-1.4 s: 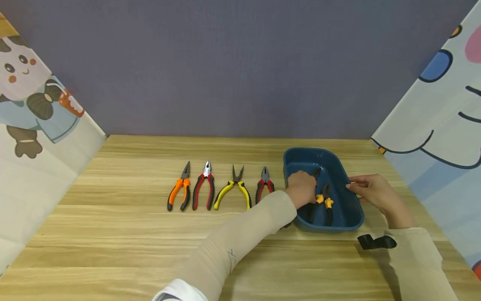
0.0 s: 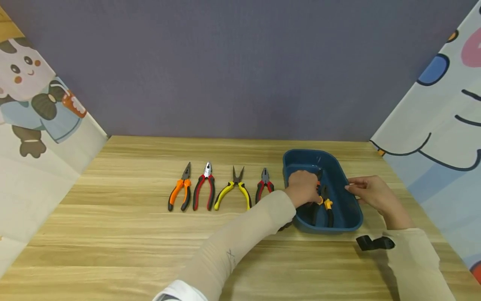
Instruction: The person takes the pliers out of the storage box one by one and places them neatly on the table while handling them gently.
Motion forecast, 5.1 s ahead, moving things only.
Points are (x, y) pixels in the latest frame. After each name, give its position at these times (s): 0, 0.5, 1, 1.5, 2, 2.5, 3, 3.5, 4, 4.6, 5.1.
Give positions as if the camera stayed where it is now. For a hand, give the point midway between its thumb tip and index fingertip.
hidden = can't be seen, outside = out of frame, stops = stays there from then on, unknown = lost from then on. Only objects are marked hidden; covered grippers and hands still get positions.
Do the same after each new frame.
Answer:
orange and black striped needle-nose pliers: (316, 183) (319, 181) (317, 180) (303, 179) (284, 181) (266, 181) (248, 182) (235, 184) (219, 184) (196, 183) (185, 183)
left hand: (320, 199) (323, 196) (317, 198) (301, 200) (283, 201) (265, 198) (246, 200) (234, 198) (215, 197) (193, 196) (182, 193)

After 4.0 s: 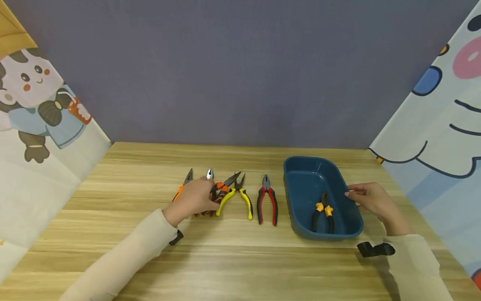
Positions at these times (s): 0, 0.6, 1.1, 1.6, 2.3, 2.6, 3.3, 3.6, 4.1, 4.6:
orange and black striped needle-nose pliers: (220, 189) (198, 189) (187, 188) (177, 188) (166, 187) (162, 187) stops
left hand: (217, 202) (195, 201) (184, 198) (175, 199) (163, 202) stops

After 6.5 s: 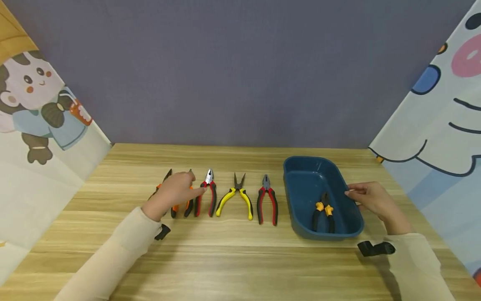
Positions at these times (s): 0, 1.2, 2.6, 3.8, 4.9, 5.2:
left hand: (200, 189) (236, 187) (286, 194) (325, 219) (338, 225) (339, 223)

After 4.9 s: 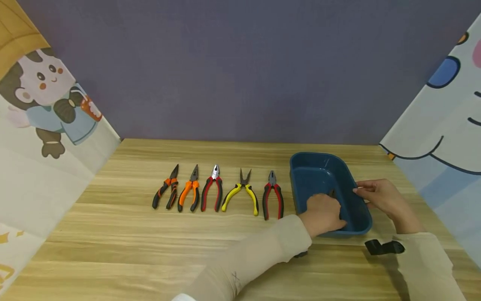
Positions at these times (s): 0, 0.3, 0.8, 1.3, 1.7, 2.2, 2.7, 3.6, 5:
black and yellow combination pliers: (331, 207) (332, 207) (331, 208) (330, 207) (329, 207) (328, 204) (331, 198) (318, 195) (264, 197)
left hand: (345, 223) (346, 222) (340, 219) (339, 220) (337, 222) (335, 220) (335, 215) (318, 216) (263, 211)

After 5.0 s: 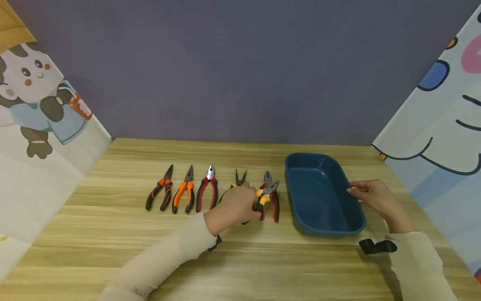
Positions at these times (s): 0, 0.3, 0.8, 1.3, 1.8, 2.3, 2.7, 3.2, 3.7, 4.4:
black and yellow combination pliers: (261, 197) (248, 200) (233, 204) (211, 197) (194, 190) (171, 186) (159, 182) (150, 182) (145, 182) (146, 182)
left hand: (259, 211) (246, 217) (230, 214) (208, 209) (191, 203) (170, 195) (156, 197) (147, 194) stops

